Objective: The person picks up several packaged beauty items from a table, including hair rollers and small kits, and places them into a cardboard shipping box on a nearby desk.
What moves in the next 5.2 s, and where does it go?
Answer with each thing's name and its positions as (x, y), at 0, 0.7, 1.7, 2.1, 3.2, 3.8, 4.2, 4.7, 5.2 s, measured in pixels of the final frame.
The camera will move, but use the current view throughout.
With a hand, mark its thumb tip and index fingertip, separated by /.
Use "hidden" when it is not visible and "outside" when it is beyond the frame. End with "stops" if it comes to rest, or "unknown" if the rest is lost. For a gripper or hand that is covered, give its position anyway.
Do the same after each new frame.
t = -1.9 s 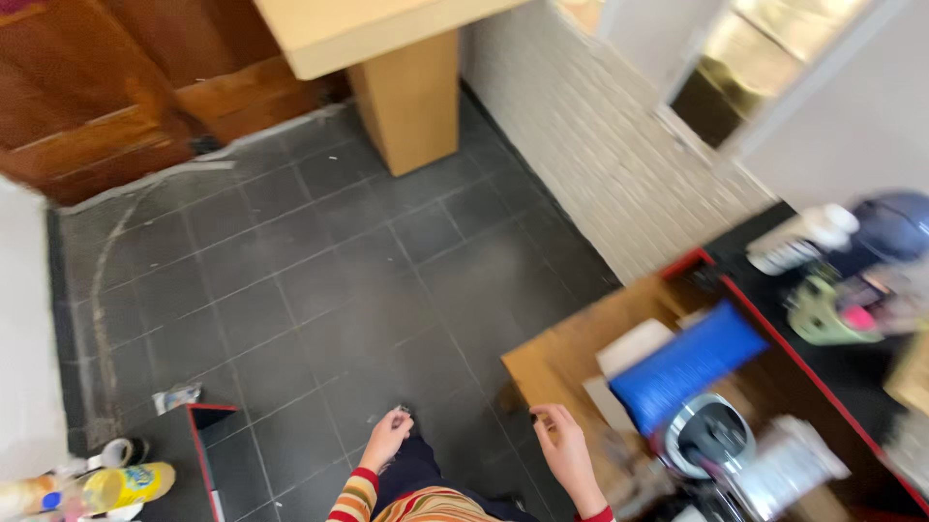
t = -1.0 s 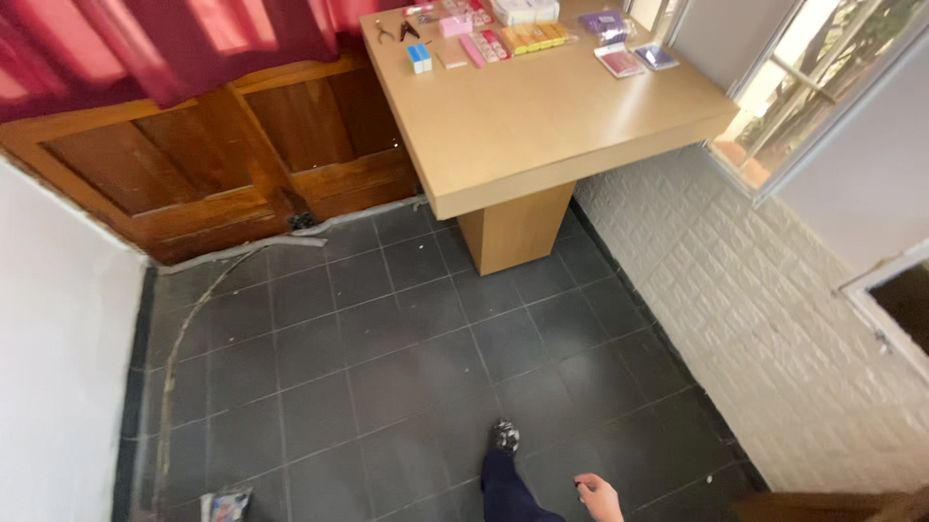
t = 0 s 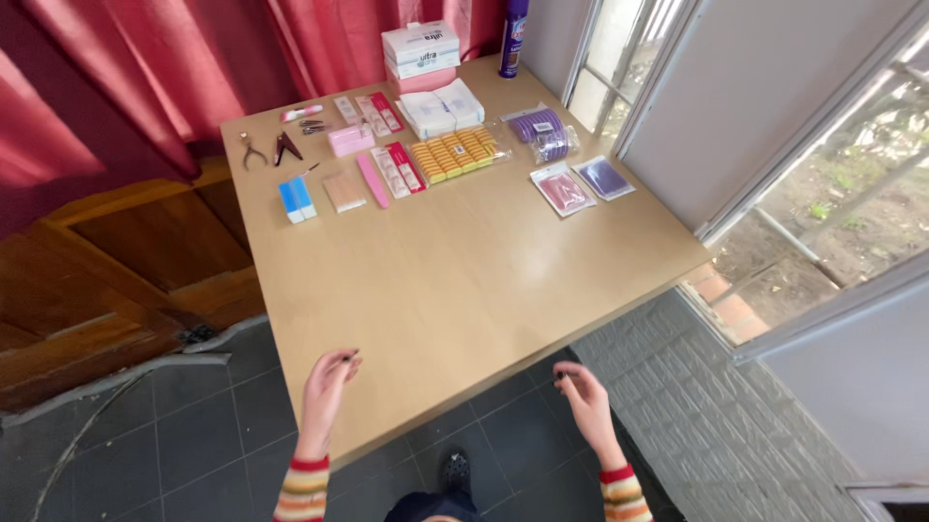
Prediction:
yellow-orange striped pack: (457, 154) (457, 154) (463, 174) (469, 208) (473, 271) (471, 277) (473, 269) (480, 261) (488, 267)
purple striped pack: (541, 133) (541, 133) (541, 133) (541, 133) (541, 133) (541, 136) (541, 136) (550, 129) (525, 209)
left hand: (348, 362)/(353, 354) (457, 209)/(442, 189) (485, 203)/(468, 181) (502, 247)/(488, 222) (475, 282)/(460, 255) (475, 289)/(459, 269) (502, 289)/(479, 255) (514, 274)/(496, 244) (495, 282)/(465, 265)
right hand: (563, 379)/(555, 369) (512, 202)/(508, 191) (495, 184)/(496, 162) (507, 214)/(503, 190) (563, 141)/(577, 130) (543, 140)/(569, 135) (551, 137)/(561, 130) (566, 132)/(574, 121) (559, 206)/(560, 181)

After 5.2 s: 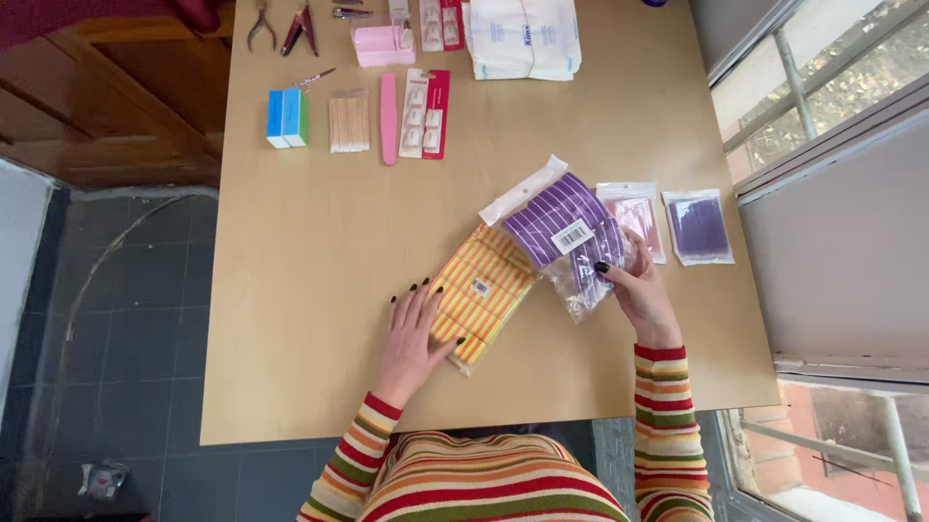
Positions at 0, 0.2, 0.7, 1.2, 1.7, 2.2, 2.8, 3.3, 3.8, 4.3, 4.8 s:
yellow-orange striped pack: (483, 287) (474, 300) (481, 294) (483, 294) (477, 300) (478, 304) (443, 297) (450, 288) (452, 294) (446, 300) (452, 305)
purple striped pack: (562, 235) (535, 262) (492, 289) (492, 299) (491, 300) (493, 301) (448, 294) (455, 286) (459, 293) (452, 298) (458, 303)
small purple applicator packet: (698, 226) (698, 226) (698, 226) (698, 226) (698, 226) (698, 226) (698, 226) (691, 225) (668, 215) (625, 226) (624, 224)
left hand: (461, 339)/(439, 296) (459, 350)/(439, 306) (458, 352)/(451, 313) (463, 331)/(443, 300) (483, 337)/(467, 319) (491, 347)/(475, 317) (439, 338)/(429, 316) (449, 334)/(432, 317) (452, 342)/(439, 313) (443, 348)/(429, 319) (448, 353)/(433, 322)
right hand: (595, 271)/(618, 232) (567, 298)/(591, 258) (503, 333)/(550, 300) (517, 337)/(553, 311) (504, 333)/(531, 307) (516, 336)/(545, 310) (697, 246)/(724, 238) (686, 235)/(724, 233) (671, 227)/(688, 214) (625, 236)/(657, 237) (625, 235)/(645, 236)

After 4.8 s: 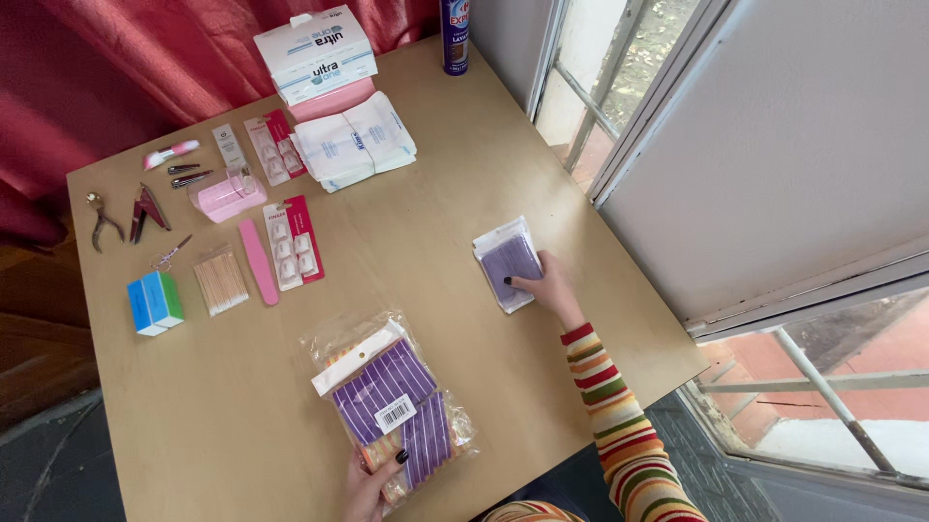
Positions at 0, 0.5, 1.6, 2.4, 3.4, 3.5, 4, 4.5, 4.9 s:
yellow-orange striped pack: (389, 409) (403, 399) outside outside outside hidden outside outside outside
purple striped pack: (392, 406) (406, 396) outside outside hidden hidden outside outside outside
small purple applicator packet: (509, 267) (523, 295) outside outside hidden hidden hidden outside outside
left hand: (400, 461)/(377, 434) (416, 451)/(397, 424) outside outside outside unknown
right hand: (511, 279)/(529, 272) (528, 306)/(533, 280) outside outside unknown

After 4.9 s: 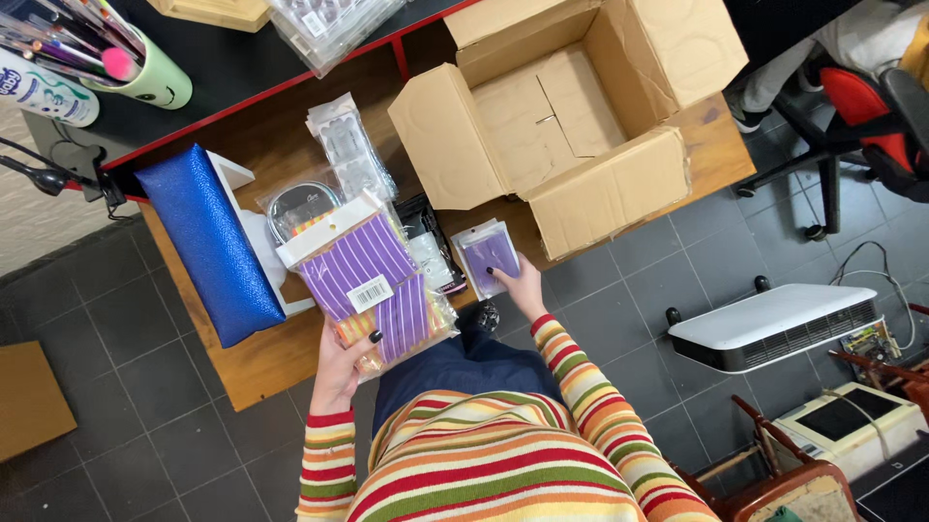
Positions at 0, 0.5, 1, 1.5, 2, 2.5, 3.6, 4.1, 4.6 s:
yellow-orange striped pack: (369, 290) (392, 259) (484, 221) (563, 150) (542, 125) (537, 122) (522, 138) (521, 126) (522, 119)
purple striped pack: (366, 287) (396, 260) (489, 218) (562, 139) (536, 113) (533, 113) (522, 135) stops
left hand: (382, 338)/(349, 302) (403, 312)/(374, 268) (486, 261)/(466, 224) (512, 174)/(498, 162) (515, 194)/(513, 202) (526, 186)/(513, 201) (513, 198)/(512, 207) stops
right hand: (486, 268)/(504, 255) (483, 265)/(495, 244) (506, 235)/(532, 180) (588, 146)/(594, 102) (560, 111)/(564, 81) (553, 112)/(556, 76) (535, 142)/(542, 110) (537, 133)/(547, 85) (546, 140)/(529, 89)

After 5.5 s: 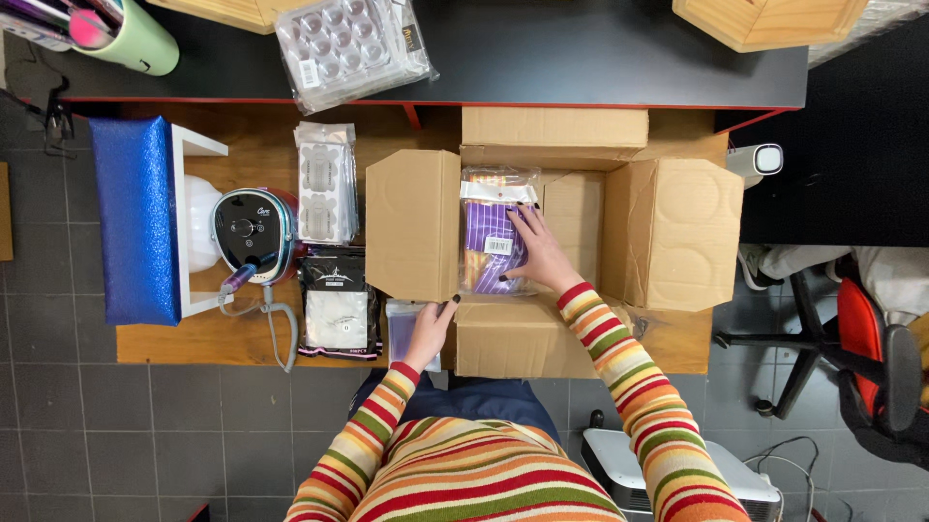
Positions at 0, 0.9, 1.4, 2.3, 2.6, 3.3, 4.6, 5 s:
small purple applicator packet: (402, 332) (402, 332) (401, 343) (407, 379) (404, 388) (438, 353) (494, 187) (494, 187)
left hand: (453, 302)/(452, 308) (390, 365)/(388, 347) (385, 386)/(376, 357) (379, 402)/(379, 377) (386, 416)/(394, 390) (413, 364)/(418, 324) (430, 306)/(425, 270) (430, 305)/(427, 269)
right hand: (507, 282)/(507, 213) (423, 359)/(414, 349) (406, 364)/(428, 339) (412, 395)/(434, 380) (411, 410)/(433, 391) (457, 349)/(472, 317) (506, 223)/(516, 189) (509, 216)/(512, 193)

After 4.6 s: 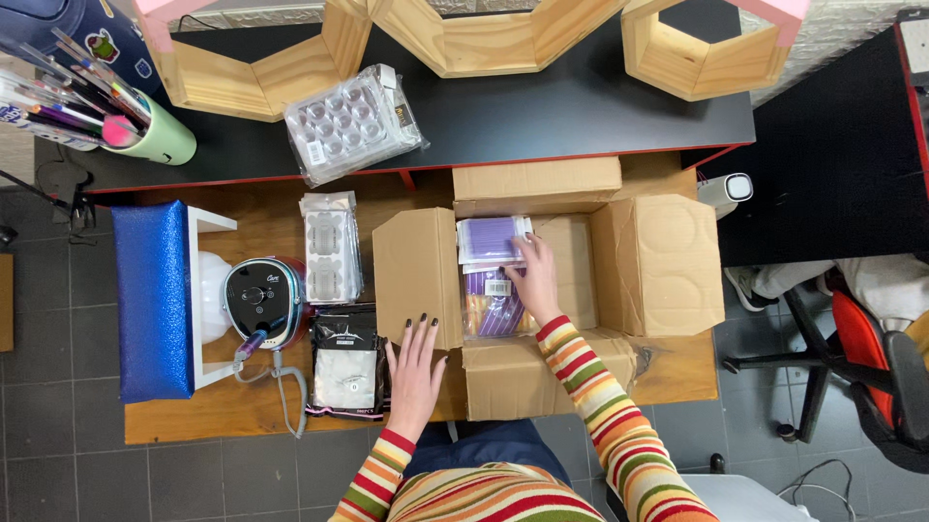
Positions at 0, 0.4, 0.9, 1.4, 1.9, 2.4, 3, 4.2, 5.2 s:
black bag of white nail tips: (347, 364) (347, 364) (347, 364) (347, 364) (347, 364) (348, 371) (346, 386) (357, 417) (573, 286)
left hand: (443, 358)/(435, 323) (443, 357)/(437, 321) (442, 358)/(437, 322) (423, 372)/(424, 347) (344, 405)/(323, 382) (328, 384)/(307, 371) (329, 389)/(317, 386) (344, 442)/(329, 395) (575, 295)/(546, 266)
right hand: (507, 271)/(513, 239) (508, 264)/(509, 243) (509, 264)/(510, 242) (512, 299)/(511, 273) (399, 397)/(385, 380) (353, 396)/(380, 378) (333, 405)/(361, 389) (340, 464)/(387, 411) (585, 302)/(617, 284)

